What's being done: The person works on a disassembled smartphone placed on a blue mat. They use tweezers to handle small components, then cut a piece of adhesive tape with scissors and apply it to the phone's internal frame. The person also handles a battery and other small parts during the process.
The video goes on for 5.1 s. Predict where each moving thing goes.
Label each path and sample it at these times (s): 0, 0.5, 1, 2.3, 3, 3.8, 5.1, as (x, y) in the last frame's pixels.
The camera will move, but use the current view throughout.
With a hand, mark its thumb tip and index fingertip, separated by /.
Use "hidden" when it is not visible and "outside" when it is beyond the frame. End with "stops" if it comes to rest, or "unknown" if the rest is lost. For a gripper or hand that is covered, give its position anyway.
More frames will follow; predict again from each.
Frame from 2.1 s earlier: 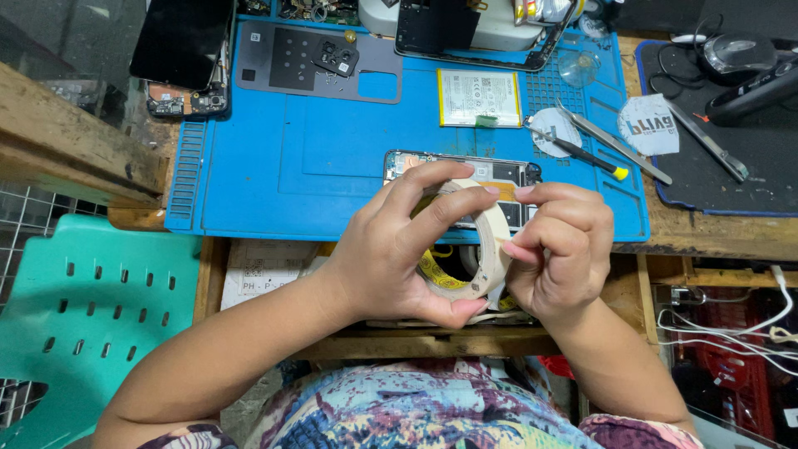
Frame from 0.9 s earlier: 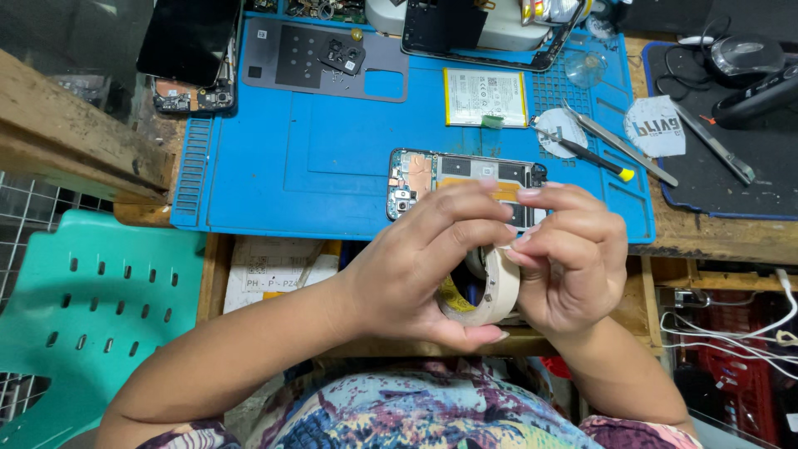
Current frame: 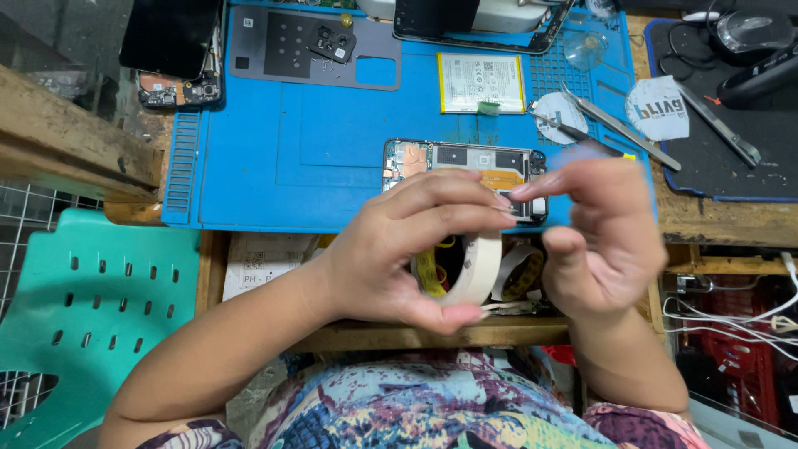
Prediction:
roll of cream adhesive tape: (456, 256) (438, 240) (433, 239) (425, 251) (432, 253) hidden (436, 253)
yellow-handled scissors: hidden hidden hidden (583, 261) (559, 235) stops
left hand: (477, 312)/(495, 226) (460, 290)/(473, 191) (457, 295)/(471, 178) (446, 307)/(471, 182) (446, 310)/(463, 197) unknown
right hand: (557, 232)/(559, 189) (435, 292)/(434, 289) (446, 291)/(439, 280) (594, 306)/(545, 252) (580, 283)/(539, 224) (583, 266)/(541, 220) (588, 257)/(540, 217)

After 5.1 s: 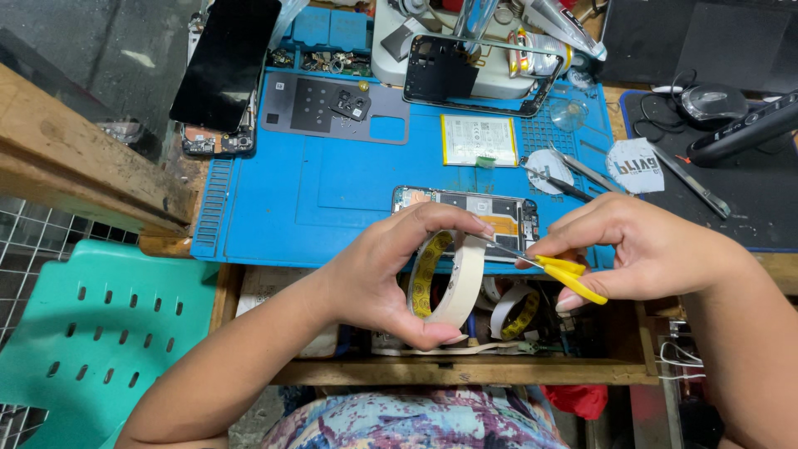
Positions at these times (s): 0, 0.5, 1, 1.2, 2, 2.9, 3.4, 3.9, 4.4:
roll of cream adhesive tape: (446, 277) (444, 279) (445, 280) (446, 279) (443, 284) (252, 201) (236, 206) stops
yellow-handled scissors: (551, 268) (552, 268) (552, 267) (552, 266) (553, 272) (493, 306) (527, 321) hidden hidden
small piece of tape: hidden hidden hidden hidden (494, 236) (349, 169) (378, 163) (471, 165) (477, 207)
left hand: (451, 335)/(475, 227) (451, 333)/(470, 237) (456, 331)/(475, 235) (454, 329)/(476, 235) (453, 337)/(481, 232) (293, 246)/(339, 173) (352, 237)/(363, 159) (445, 237)/(461, 165) (440, 254)/(470, 195)
right hand: (579, 289)/(535, 253) (579, 293)/(537, 256) (577, 287)/(538, 258) (576, 287)/(537, 259) (568, 317)/(530, 259) (512, 326)/(499, 292) (545, 316)/(537, 310) (520, 234)/(517, 216) (483, 221)/(484, 215)

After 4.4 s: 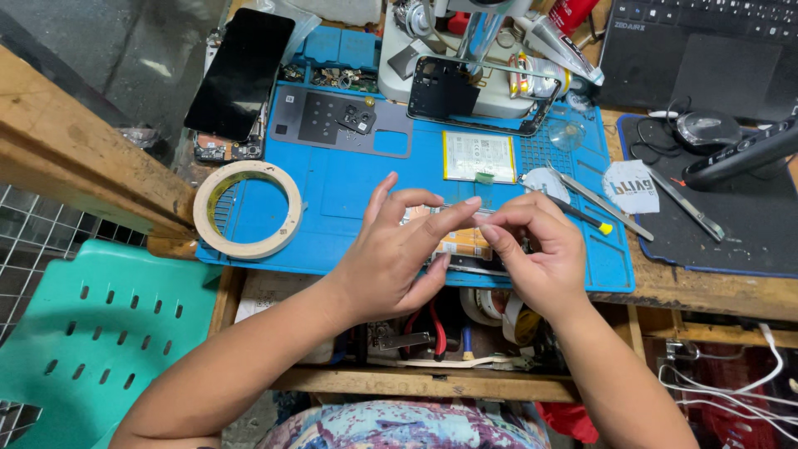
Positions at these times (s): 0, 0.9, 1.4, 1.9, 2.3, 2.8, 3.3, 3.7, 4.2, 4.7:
opened smartphone with orange flex cable: (464, 239) (472, 239) (477, 237) (484, 241) (481, 243) (481, 246) (481, 264) (479, 252) (474, 245) (478, 239)
small piece of tape: (481, 216) (516, 201) (521, 182) (527, 211) (523, 223) (539, 208) (527, 196) (515, 239) (498, 239) (485, 234)
left hand: (444, 260)/(475, 203) (442, 275)/(426, 189) (439, 274)/(434, 193) (448, 265)/(443, 211) (449, 255)/(442, 218) (456, 272)/(451, 194) (428, 274)/(465, 266) (443, 268)/(459, 251) (453, 266)/(457, 221) (459, 254)/(459, 224)
right hand: (486, 230)/(488, 224) (529, 202)/(530, 204) (504, 225)/(533, 191) (504, 238)/(538, 215) (502, 241)/(537, 223) (529, 223)/(556, 205) (535, 216)/(548, 193) (522, 250)/(526, 246) (508, 245)/(513, 244) (500, 233)/(502, 230)

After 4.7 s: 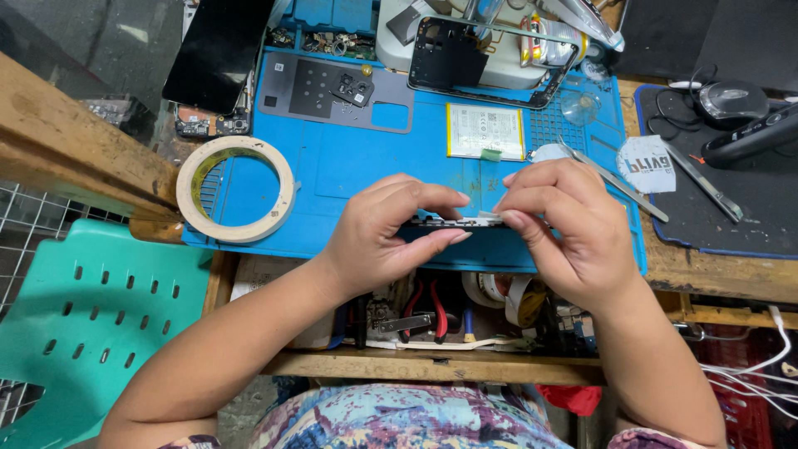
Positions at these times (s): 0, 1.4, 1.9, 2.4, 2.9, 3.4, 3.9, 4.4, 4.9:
yellow-handled scissors: hidden hidden hidden hidden (537, 295) (537, 295) (537, 295) (531, 312) (558, 313)
small piece of tape: (487, 216) (476, 220) (477, 208) stops
left hand: (459, 237)/(459, 205) (462, 227)/(458, 215) (463, 221)/(459, 207) stops
right hand: (504, 215)/(505, 211) (492, 219)/(496, 208) (490, 213)/(492, 202) (539, 220)/(553, 182) (623, 272)/(626, 257) (647, 239)/(651, 232) (544, 320)/(539, 305) (538, 314)/(536, 305) (568, 333)/(555, 313)

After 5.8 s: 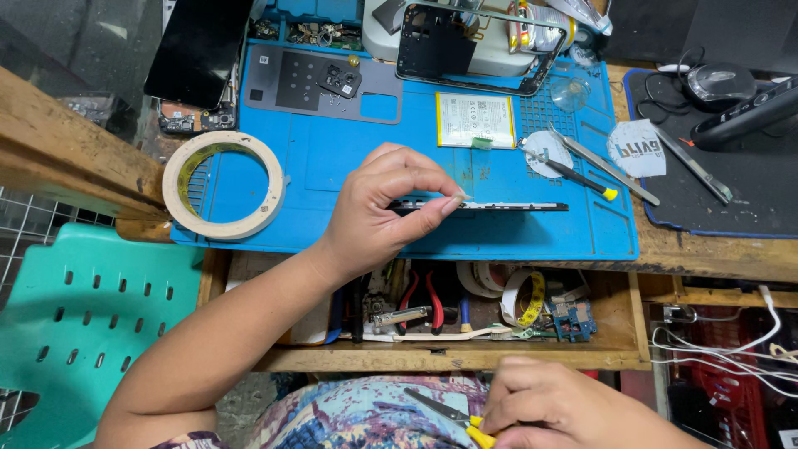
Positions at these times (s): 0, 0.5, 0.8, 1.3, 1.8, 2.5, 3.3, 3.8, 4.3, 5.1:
yellow-handled scissors: (466, 424) (493, 436) (545, 303) (501, 268) (501, 262) stops
small piece of tape: (465, 198) (469, 204) (469, 211) (466, 220) stops
left hand: (450, 208)/(448, 199) (454, 217)/(455, 205) (454, 225)/(456, 210) (455, 233)/(454, 221) stops
right hand: (496, 448)/(492, 441) outside/(501, 429) (543, 328)/(528, 283) (507, 312)/(491, 264) (511, 308)/(487, 256) (510, 303)/(489, 254) (505, 311)/(482, 253) (506, 296)/(484, 253) (514, 294)/(490, 250) (518, 295)/(493, 252)

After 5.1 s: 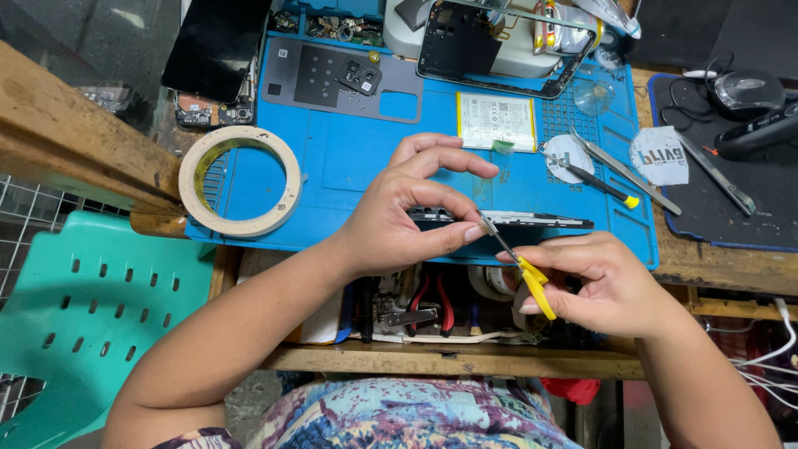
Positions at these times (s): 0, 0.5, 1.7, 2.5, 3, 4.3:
yellow-handled scissors: (522, 266) (521, 265) (490, 331) (475, 328) stops
small piece of tape: (486, 227) (487, 227) (489, 218) (491, 221) (502, 219) (491, 209)
left hand: (474, 238)/(476, 227) (474, 240)/(476, 228) (474, 231)/(478, 217) (474, 236)/(481, 222) (478, 240)/(485, 220) (471, 215)/(472, 191)
right hand: (533, 301)/(510, 256) (528, 298)/(509, 259) (507, 330)/(506, 332) (504, 236)/(515, 215) (517, 226)/(532, 216) (603, 171)/(618, 152)

